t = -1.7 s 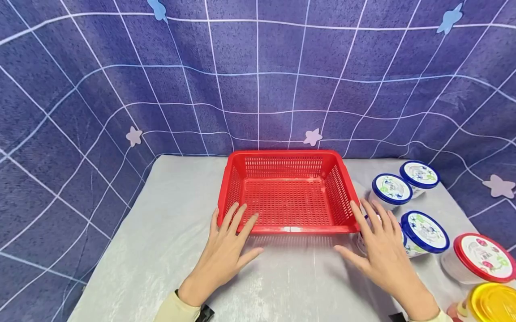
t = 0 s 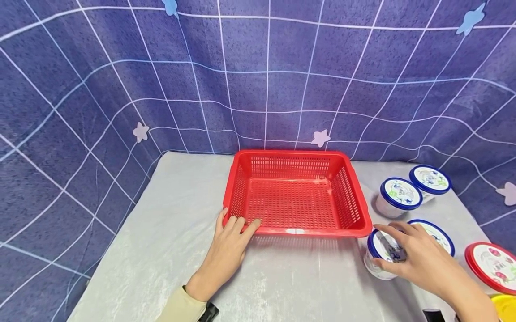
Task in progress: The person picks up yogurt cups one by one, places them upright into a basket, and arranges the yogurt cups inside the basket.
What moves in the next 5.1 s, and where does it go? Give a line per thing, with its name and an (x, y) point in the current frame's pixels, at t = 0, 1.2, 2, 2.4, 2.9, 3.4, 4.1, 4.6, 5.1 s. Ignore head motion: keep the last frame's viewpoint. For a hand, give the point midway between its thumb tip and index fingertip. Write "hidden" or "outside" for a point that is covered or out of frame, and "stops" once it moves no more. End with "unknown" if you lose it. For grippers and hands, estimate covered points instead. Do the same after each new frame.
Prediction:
white yogurt cup with blue lid: (385, 253) (391, 189) (340, 177) (329, 179) (329, 181) (325, 179) stops
left hand: (244, 229) (252, 228) stops
right hand: (367, 245) (380, 182) (329, 173) (320, 176) (321, 179) (315, 179) (311, 179) (315, 176) (329, 173)

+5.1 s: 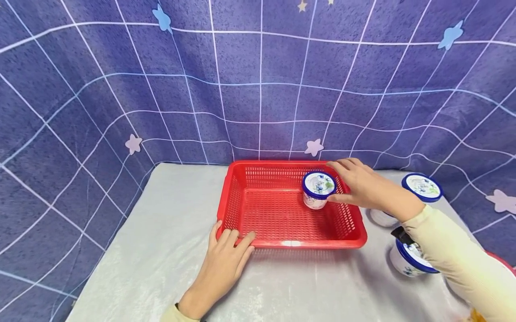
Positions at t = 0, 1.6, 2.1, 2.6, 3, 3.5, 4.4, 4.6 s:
fruit cup with yellow lid: hidden outside (488, 319) (479, 307) (448, 267) (469, 263) (480, 250) (474, 240)
right hand: (322, 182) (473, 283) unknown

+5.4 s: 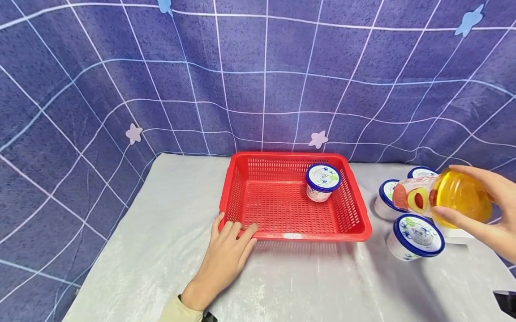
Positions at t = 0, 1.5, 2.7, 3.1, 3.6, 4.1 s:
fruit cup with yellow lid: (443, 197) (355, 199) (331, 211) stops
right hand: (441, 187) (346, 195) (320, 202) (341, 200) (369, 197) (428, 182)

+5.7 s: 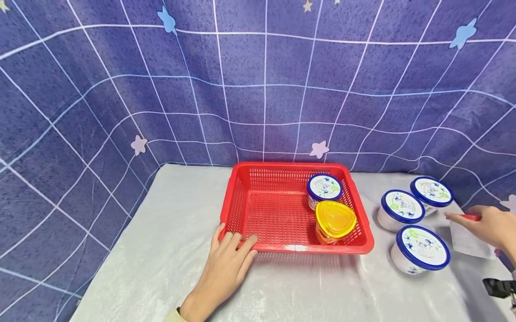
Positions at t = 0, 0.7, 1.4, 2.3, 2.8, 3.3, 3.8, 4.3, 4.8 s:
white yogurt cup with red lid: (470, 234) (465, 238) (472, 238) (478, 212) (447, 198) (419, 180) (402, 170) (367, 164) (329, 162)
right hand: (454, 215) (454, 224) (465, 223) (457, 200) (432, 192) (412, 180) (392, 173) (359, 167) (323, 163)

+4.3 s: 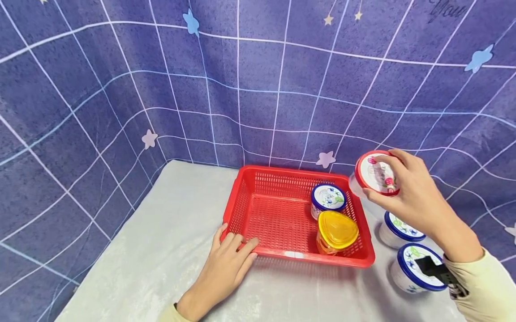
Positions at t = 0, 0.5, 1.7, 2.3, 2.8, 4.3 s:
white yogurt cup with red lid: (375, 175) (339, 171) (296, 184) (290, 196) (288, 200) (293, 198)
right hand: (366, 178) (331, 171) (287, 179) (281, 192) (278, 196) (304, 206)

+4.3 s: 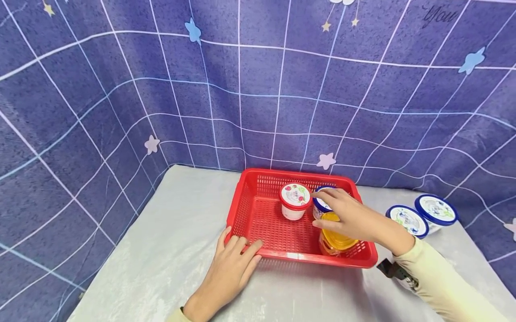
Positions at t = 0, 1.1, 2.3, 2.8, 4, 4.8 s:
white yogurt cup with blue lid: (409, 275) (409, 275) (409, 275) (416, 264) (417, 263) (422, 224)
right hand: (307, 208) (368, 223) (395, 238) (398, 244) (400, 252) (405, 220)

